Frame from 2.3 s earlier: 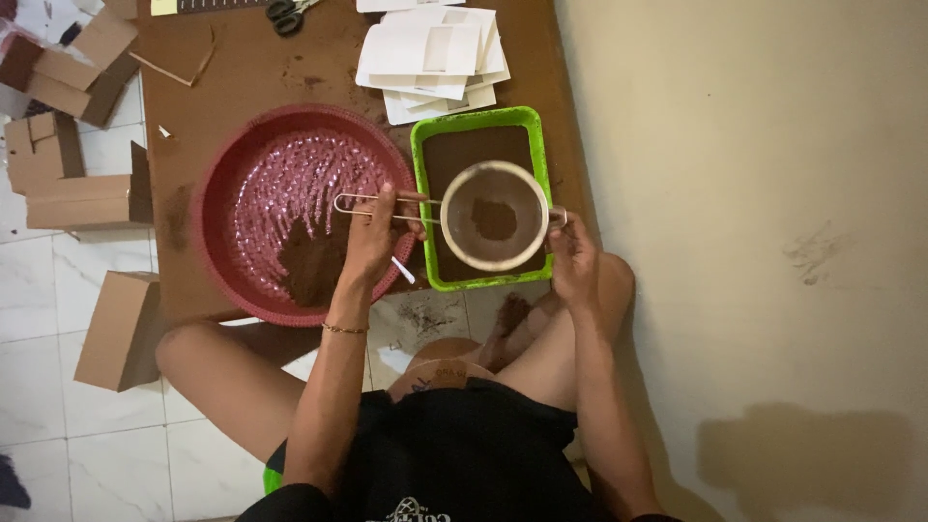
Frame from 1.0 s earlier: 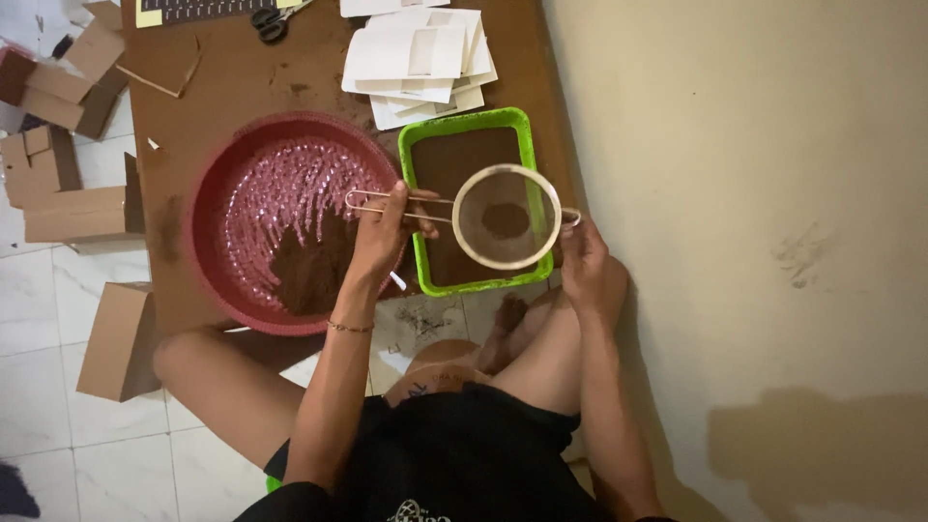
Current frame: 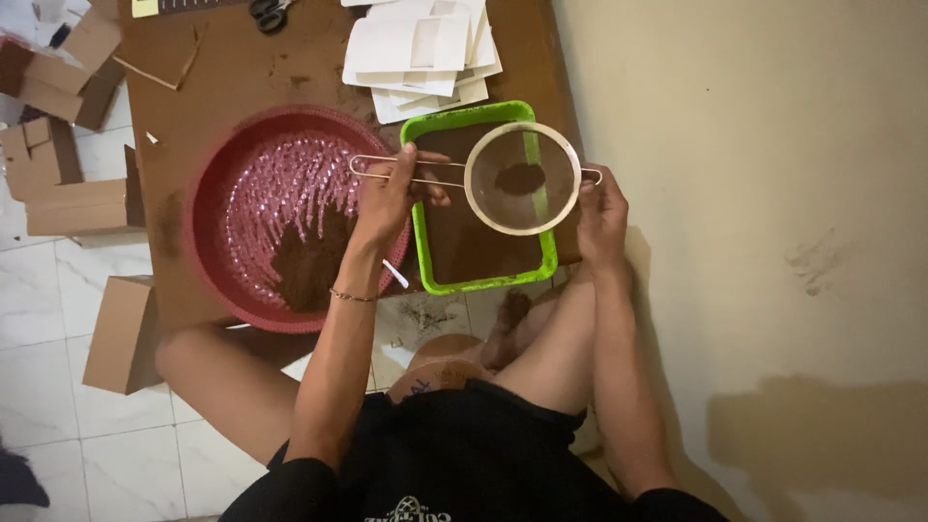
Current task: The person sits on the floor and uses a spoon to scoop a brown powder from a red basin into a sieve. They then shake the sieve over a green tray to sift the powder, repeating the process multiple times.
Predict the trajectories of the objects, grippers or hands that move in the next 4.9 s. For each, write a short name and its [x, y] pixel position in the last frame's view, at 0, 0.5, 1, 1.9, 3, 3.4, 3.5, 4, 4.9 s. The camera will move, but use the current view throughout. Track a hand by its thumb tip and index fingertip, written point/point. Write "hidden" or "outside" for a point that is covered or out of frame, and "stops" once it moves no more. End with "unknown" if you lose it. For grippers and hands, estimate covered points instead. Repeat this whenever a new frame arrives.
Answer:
round mesh sieve with wire handle: [522, 178] [525, 158] [524, 135] [506, 114] [510, 108] [502, 107] [493, 103] [469, 109] [455, 110]
left hand: [402, 144]/[441, 153] [403, 130]/[445, 139] [404, 115]/[445, 125] [387, 100]/[428, 110] [394, 89]/[432, 102] [384, 88]/[422, 102] [378, 88]/[416, 101] [346, 97]/[386, 104] [330, 104]/[373, 111]
right hand: [589, 183]/[574, 176] [599, 159]/[578, 156] [598, 145]/[579, 140] [569, 109]/[558, 108] [577, 100]/[560, 101] [574, 98]/[554, 97] [572, 95]/[555, 97] [542, 93]/[529, 90] [525, 97]/[513, 89]

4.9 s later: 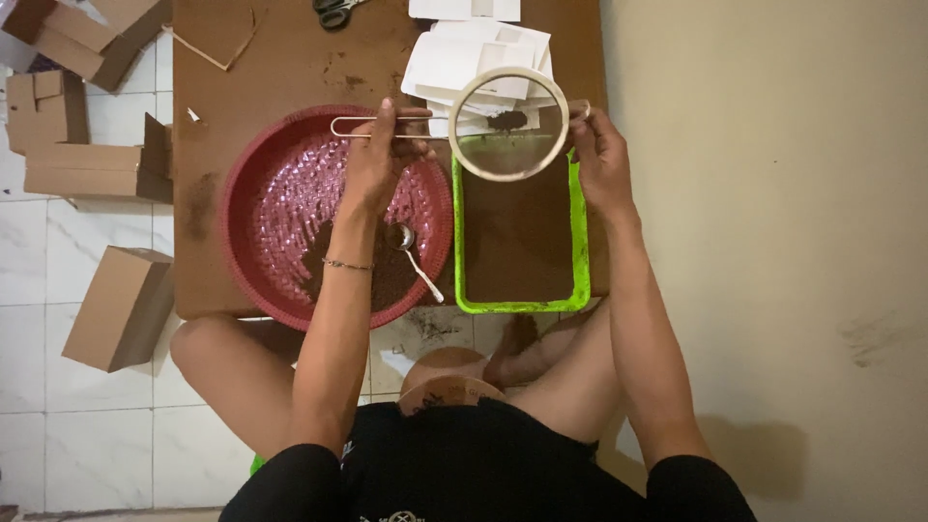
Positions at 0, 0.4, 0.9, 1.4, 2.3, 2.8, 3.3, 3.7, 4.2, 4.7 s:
round mesh sieve with wire handle: [508, 125] [504, 115] [506, 132] [505, 133] [505, 138] [505, 146] [502, 150] [505, 156] [486, 195] [431, 222]
left hand: [389, 101]/[426, 113] [387, 102]/[425, 113] [383, 106]/[416, 120] [376, 109]/[415, 120] [378, 116]/[417, 120] [377, 127]/[417, 132] [380, 127]/[412, 138] [379, 134]/[419, 140] [400, 192]/[422, 198] [337, 224]/[362, 217]
right hand: [578, 122]/[564, 113] [572, 125]/[559, 111] [575, 121]/[557, 111] [573, 123]/[559, 109] [579, 131]/[563, 114] [576, 132]/[564, 113] [579, 140]/[564, 117] [582, 149]/[566, 126] [544, 233]/[526, 231] [468, 320]/[468, 319]

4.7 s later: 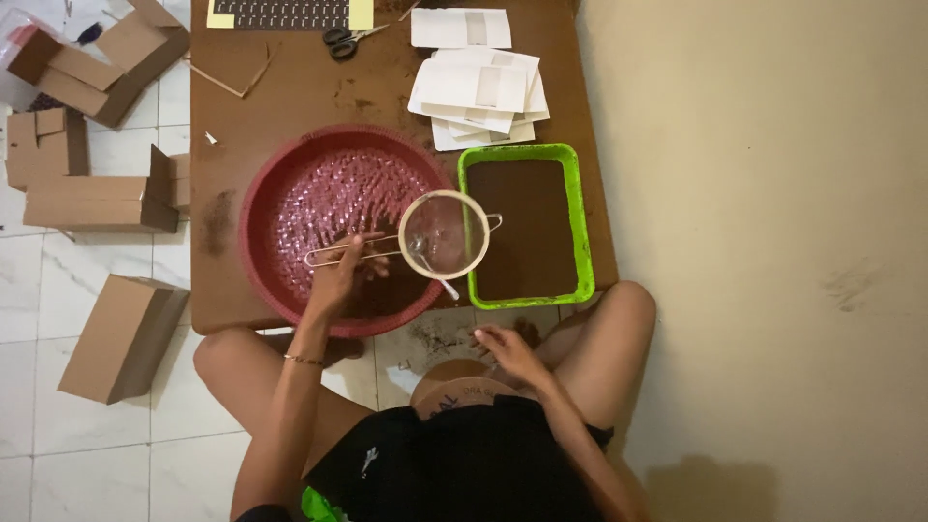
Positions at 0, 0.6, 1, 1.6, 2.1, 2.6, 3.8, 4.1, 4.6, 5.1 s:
round mesh sieve with wire handle: [442, 235] [375, 244] [351, 238] [345, 233] [345, 234] [351, 233] [365, 237] [356, 228] [353, 236] [341, 239]
metal spoon: [445, 283] [424, 271] [440, 275] [419, 266] [432, 267] [417, 284] [364, 245] [404, 220] [392, 227] [386, 232]
left hand: [356, 237]/[377, 233] [276, 248]/[306, 263] [249, 248]/[287, 253] [249, 251]/[286, 242] [248, 250]/[287, 246] [251, 253]/[293, 244] [266, 247]/[312, 248] [255, 249]/[299, 241] [238, 261]/[282, 250] [226, 262]/[270, 253]
right hand: [475, 332]/[471, 334] [467, 297]/[468, 304] [480, 291]/[482, 301] [475, 276]/[478, 281] [491, 280]/[496, 277] [482, 296]/[477, 302] [441, 269]/[432, 257] [481, 249]/[472, 238] [455, 245]/[450, 237] [439, 237]/[433, 232]

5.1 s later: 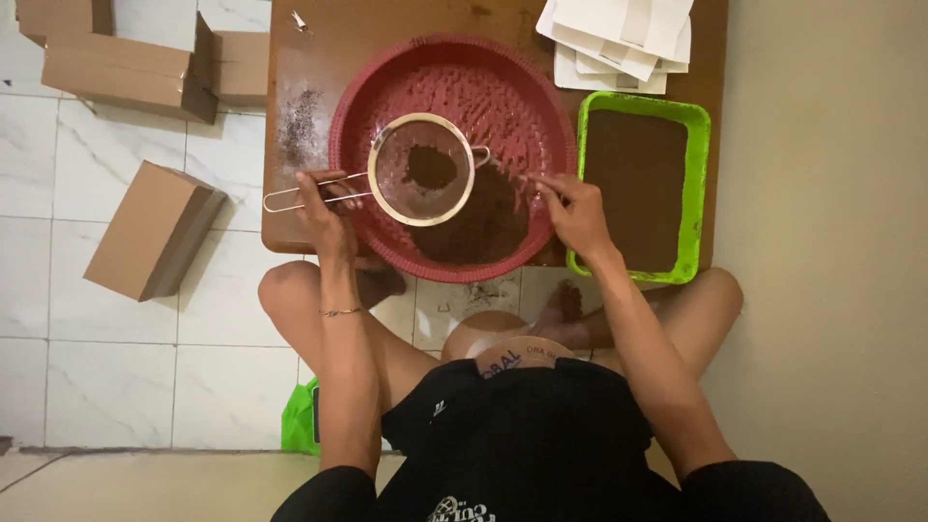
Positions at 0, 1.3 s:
round mesh sieve with wire handle: [420, 170] [396, 140]
metal spoon: [528, 177] [457, 207]
left hand: [293, 175]/[339, 172] [276, 179]/[318, 165]
right hand: [536, 187]/[529, 180] [498, 197]/[487, 196]

